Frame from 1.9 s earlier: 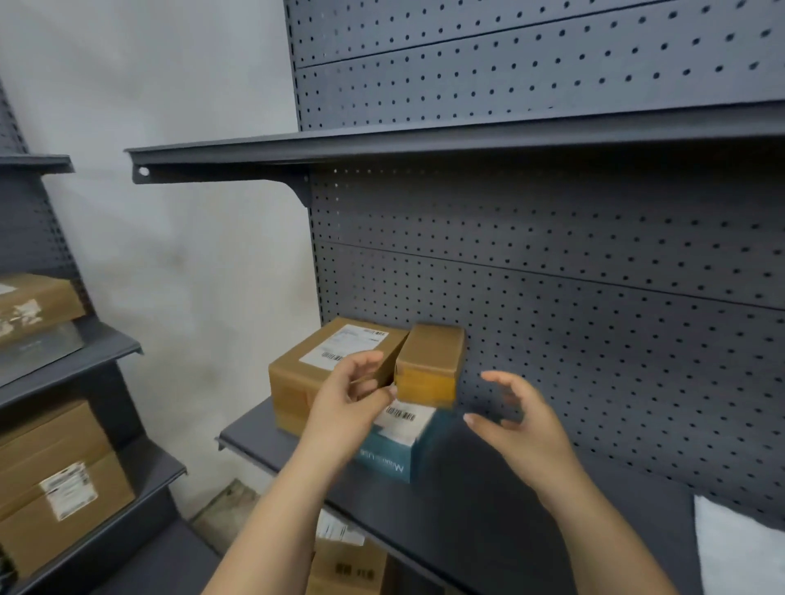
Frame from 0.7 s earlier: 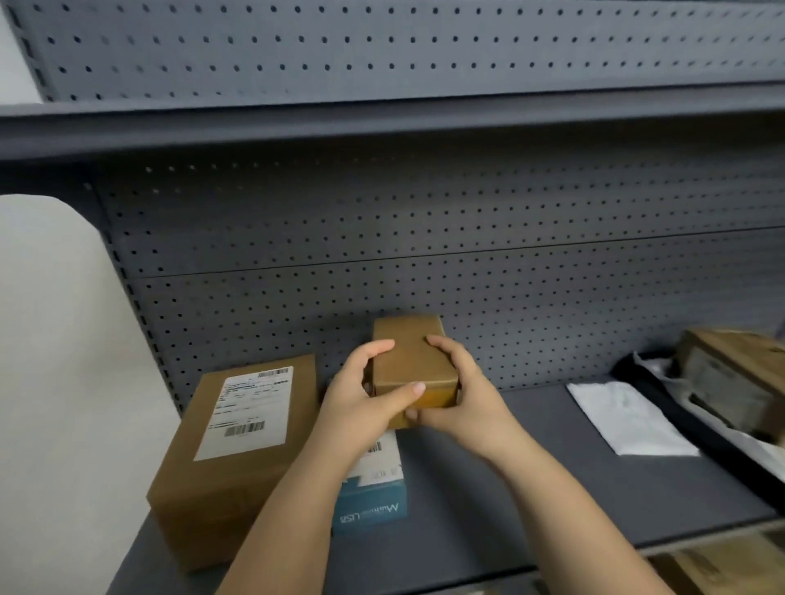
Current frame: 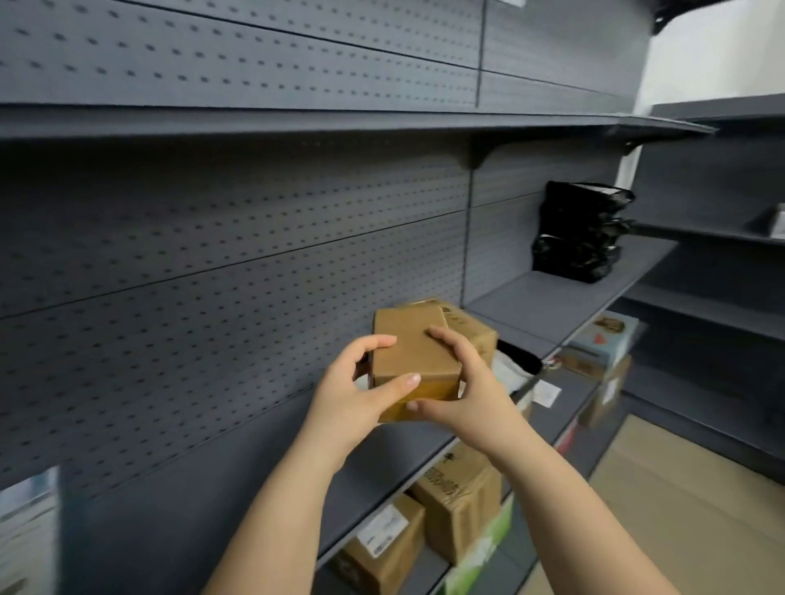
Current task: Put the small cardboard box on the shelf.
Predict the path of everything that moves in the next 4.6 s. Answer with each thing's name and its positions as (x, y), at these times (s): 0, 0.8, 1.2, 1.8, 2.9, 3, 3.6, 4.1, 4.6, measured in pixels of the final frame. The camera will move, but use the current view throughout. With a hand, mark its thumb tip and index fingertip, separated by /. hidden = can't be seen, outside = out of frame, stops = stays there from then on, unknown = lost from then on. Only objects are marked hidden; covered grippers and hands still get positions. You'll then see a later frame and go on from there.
small cardboard box: (413, 358) (744, 295) (757, 271) (701, 232) (637, 216) (626, 216) (598, 222) (602, 222) (634, 209)
left hand: (417, 376)/(399, 336) (756, 304)/(717, 270) (764, 278)/(730, 248) (700, 240)/(686, 217) (642, 223)/(638, 212) (634, 222)/(630, 212) (606, 228)/(598, 220) (611, 228)/(601, 218) (641, 219)/(633, 208)
right hand: (409, 404)/(428, 327) (736, 327)/(756, 275) (749, 298)/(774, 254) (695, 253)/(715, 222) (642, 232)/(639, 211) (634, 234)/(628, 213) (608, 233)/(593, 219) (610, 231)/(598, 217) (642, 221)/(636, 204)

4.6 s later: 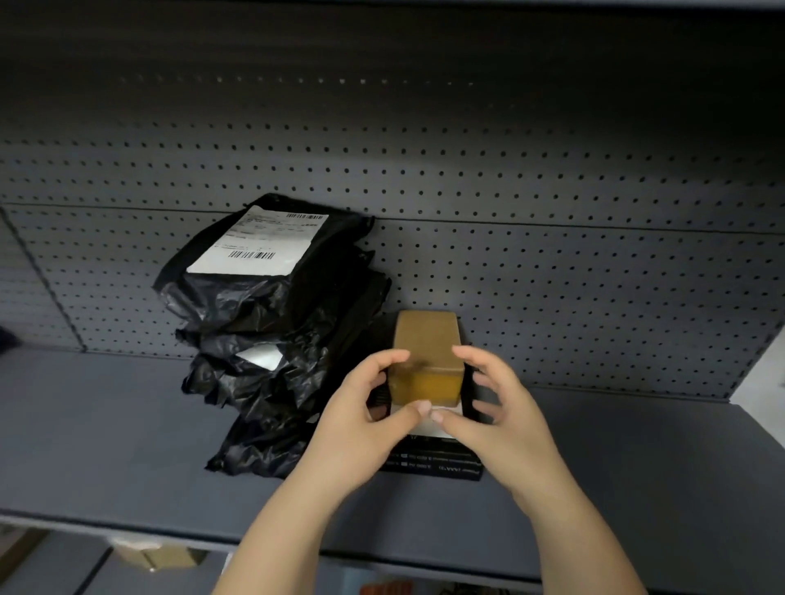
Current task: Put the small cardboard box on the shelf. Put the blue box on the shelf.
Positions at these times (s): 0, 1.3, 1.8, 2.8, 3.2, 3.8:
left hand: (427, 403)/(414, 351) outside outside outside outside outside
right hand: (430, 411)/(450, 347) outside outside outside outside outside

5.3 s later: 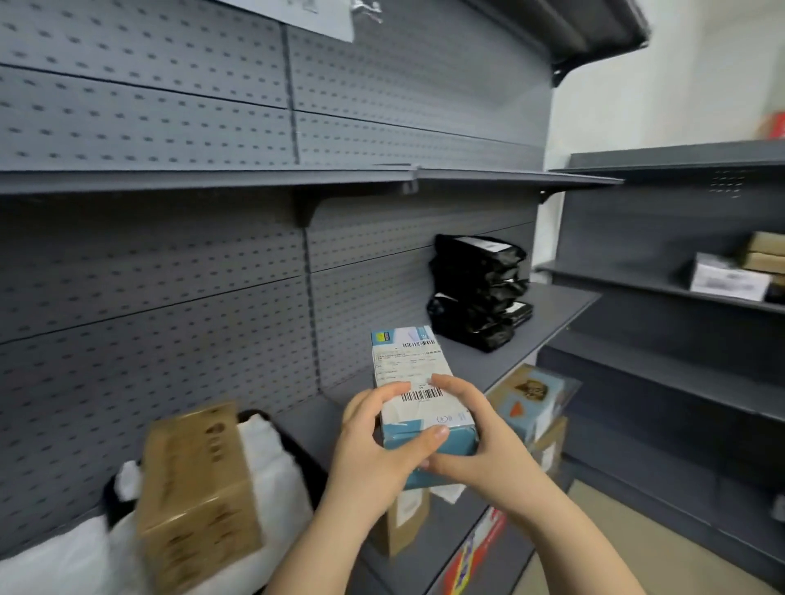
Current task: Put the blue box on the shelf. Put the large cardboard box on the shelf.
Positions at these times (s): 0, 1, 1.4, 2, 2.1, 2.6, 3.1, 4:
blue box with white label: (420, 395) (583, 310) (571, 291) (549, 275) (544, 275) (535, 278) (534, 287) (566, 267)
left hand: (440, 432)/(414, 387) (597, 325)/(582, 305) (584, 303)/(572, 287) (561, 283)/(550, 270) (558, 282)/(547, 270) (550, 288)/(539, 276) (547, 290)/(535, 280) (555, 252)/(539, 239)
right hand: (417, 460)/(432, 380) (585, 339)/(597, 304) (577, 315)/(582, 288) (560, 291)/(553, 272) (557, 293)/(549, 273) (550, 295)/(537, 276) (551, 305)/(534, 286) (547, 258)/(540, 239)

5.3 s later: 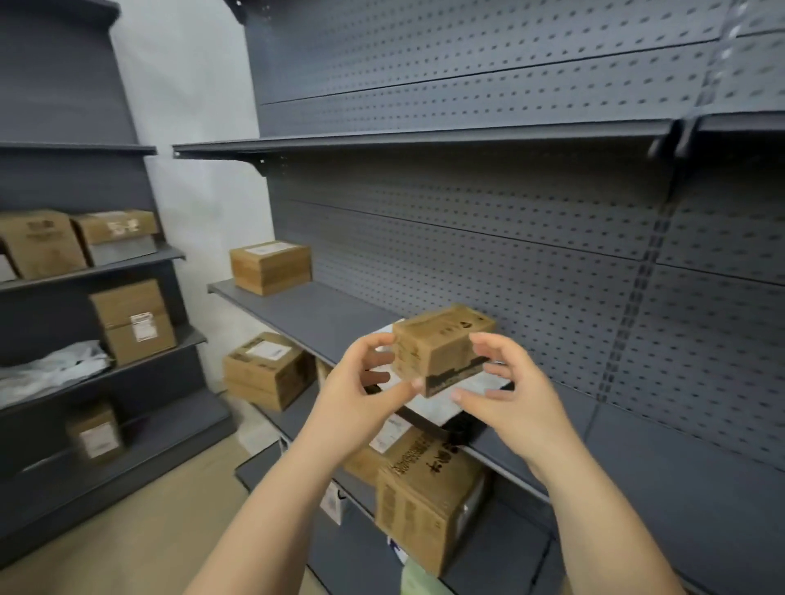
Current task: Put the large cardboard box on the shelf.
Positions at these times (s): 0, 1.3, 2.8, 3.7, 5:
large cardboard box with white label: (270, 266) (270, 266) (268, 259) (264, 259) (368, 407)
left hand: (423, 379)/(400, 336) (192, 246)/(185, 234) (261, 249)/(267, 237) (260, 245)/(268, 229) (370, 329)/(370, 314)
right hand: (450, 393)/(466, 335) (222, 258)/(231, 237) (271, 246)/(287, 240) (265, 248)/(282, 238) (359, 365)/(377, 349)

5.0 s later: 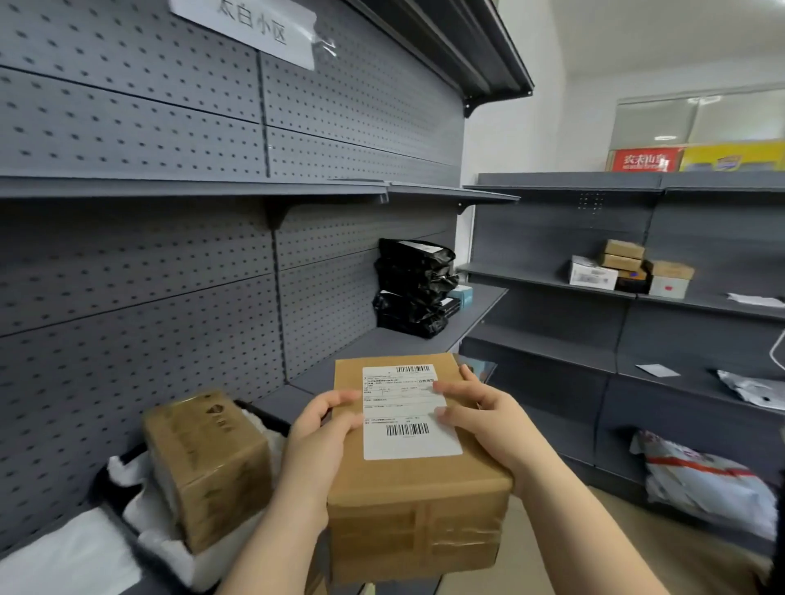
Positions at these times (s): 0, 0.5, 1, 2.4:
large cardboard box with white label: (413, 456) (475, 358) (514, 310) (502, 259)
left hand: (360, 412)/(366, 390) (445, 323)/(452, 315) (495, 285)/(500, 280) (487, 248)/(488, 243)
right hand: (435, 405)/(431, 380) (493, 333)/(493, 320) (528, 291)/(527, 282) (506, 248)/(506, 243)

